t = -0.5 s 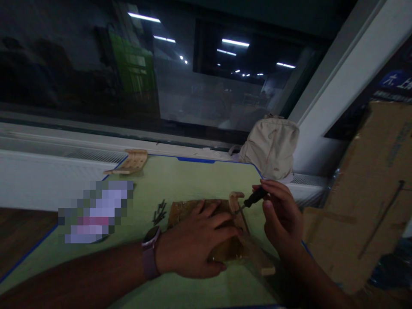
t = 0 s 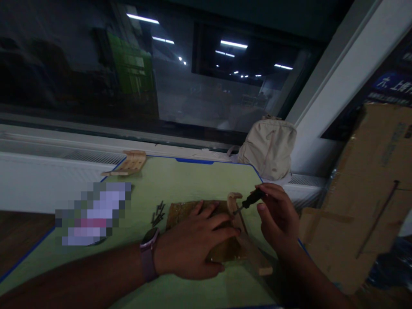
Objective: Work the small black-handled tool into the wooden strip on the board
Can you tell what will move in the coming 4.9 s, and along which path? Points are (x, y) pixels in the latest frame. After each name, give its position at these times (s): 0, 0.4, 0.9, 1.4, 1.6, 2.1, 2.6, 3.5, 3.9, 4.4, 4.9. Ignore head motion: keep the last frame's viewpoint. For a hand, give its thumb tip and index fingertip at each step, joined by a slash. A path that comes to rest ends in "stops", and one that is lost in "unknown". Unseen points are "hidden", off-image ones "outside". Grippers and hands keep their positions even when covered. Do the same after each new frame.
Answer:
small black-handled screwdriver: (250, 201) (251, 204) (250, 201) (249, 200) (250, 201) (249, 201) (251, 202) (248, 202) (251, 200) (255, 198) (262, 198)
left hand: (223, 274)/(239, 236) (223, 273)/(240, 235) (223, 273)/(239, 236) (223, 273)/(239, 235) (222, 275)/(239, 236) (223, 274)/(238, 235) (223, 274)/(239, 235) (224, 274)/(239, 235) (225, 271)/(240, 233) (219, 269)/(242, 236) (217, 265)/(238, 232)
right hand: (256, 201)/(259, 190) (253, 198)/(269, 192) (259, 196)/(265, 190) (262, 199)/(258, 182) (257, 197)/(258, 187) (258, 203)/(255, 186) (258, 200)/(258, 187) (253, 202)/(253, 183) (258, 200)/(257, 182) (258, 192)/(264, 181) (267, 188)/(270, 179)

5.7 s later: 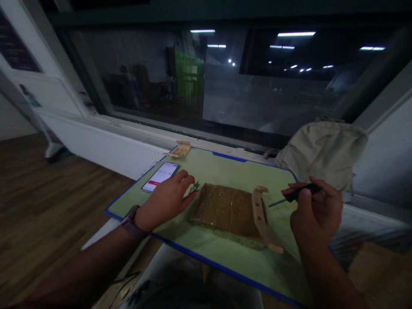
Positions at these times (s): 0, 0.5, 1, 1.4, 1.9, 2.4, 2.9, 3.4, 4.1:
small black-handled screwdriver: (293, 196) (292, 198) (292, 197) (305, 202) (299, 206) (280, 217) (275, 229) (278, 227) (288, 216)
small dark screw: hidden hidden hidden (229, 186) (278, 195) (262, 212) hidden hidden (260, 219)
right hand: (302, 187)/(310, 180) (301, 189)/(309, 182) (300, 190)/(307, 182) (302, 196)/(300, 186) (274, 196)/(275, 197) (267, 212)/(266, 216) (263, 222)/(262, 229) (257, 224)/(261, 232) (266, 210)/(265, 217)

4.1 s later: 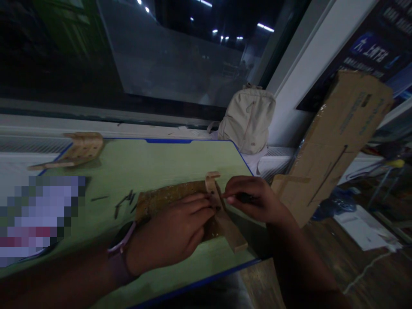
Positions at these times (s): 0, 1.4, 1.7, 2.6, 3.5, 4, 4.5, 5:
small black-handled screwdriver: (244, 197) (244, 197) (239, 188) (240, 196) (238, 195) (234, 198) stops
left hand: (201, 220)/(221, 213) (209, 227)/(216, 220) (204, 236)/(218, 220) (206, 234)/(221, 216) (206, 234)/(220, 216) (207, 235)/(221, 218) stops
right hand: (223, 200)/(223, 206) (263, 204)/(235, 195) (238, 190)/(246, 170) (256, 201)/(246, 184) (236, 190)/(246, 180) (239, 199)/(238, 182) (247, 206)/(237, 178) (248, 208)/(239, 186)

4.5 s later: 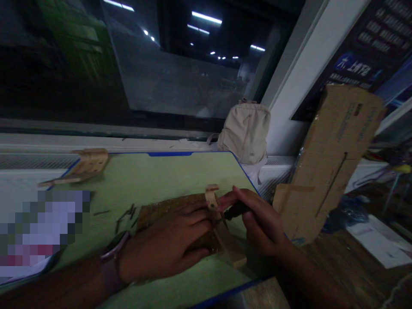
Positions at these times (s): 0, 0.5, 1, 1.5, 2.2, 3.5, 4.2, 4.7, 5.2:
right hand: (244, 218)/(231, 191) (245, 220)/(234, 198) (244, 213)/(239, 195) (238, 206)/(235, 193) (249, 210)/(231, 189) (241, 199)/(236, 189) (242, 214)/(229, 195) (241, 205)/(235, 194) (233, 205)/(234, 191)

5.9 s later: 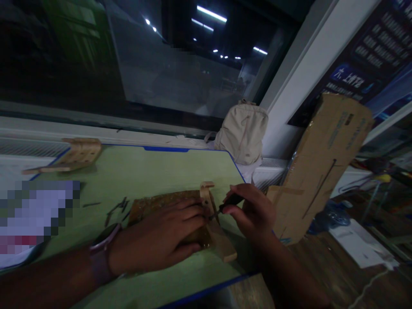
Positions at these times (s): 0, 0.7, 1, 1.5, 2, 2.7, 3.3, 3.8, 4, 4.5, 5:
left hand: (198, 245)/(212, 230) (198, 246)/(213, 229) (198, 246)/(214, 228) (203, 249)/(211, 231) (202, 253)/(207, 228) (199, 251)/(210, 228) stops
right hand: (221, 210)/(229, 187) (225, 216)/(225, 190) (232, 211)/(222, 192) (240, 209)/(228, 184) (244, 225)/(225, 192) (241, 203)/(235, 194) (233, 205)/(229, 188) (230, 199)/(229, 194) (237, 206)/(223, 188) (227, 200)/(233, 193) (227, 202)/(232, 195)

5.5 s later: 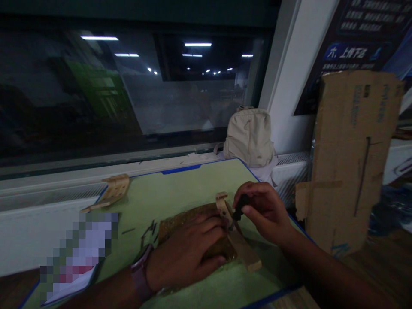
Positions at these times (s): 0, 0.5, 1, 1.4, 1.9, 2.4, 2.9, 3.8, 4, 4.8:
right hand: (243, 206)/(243, 195) (245, 208)/(240, 197) (244, 210)/(232, 201) (252, 211)/(239, 201) (249, 205)/(241, 197) (240, 206)/(245, 196) (242, 209)/(236, 199) (248, 205)/(236, 198) (248, 208)/(238, 199) (242, 206)/(252, 197)

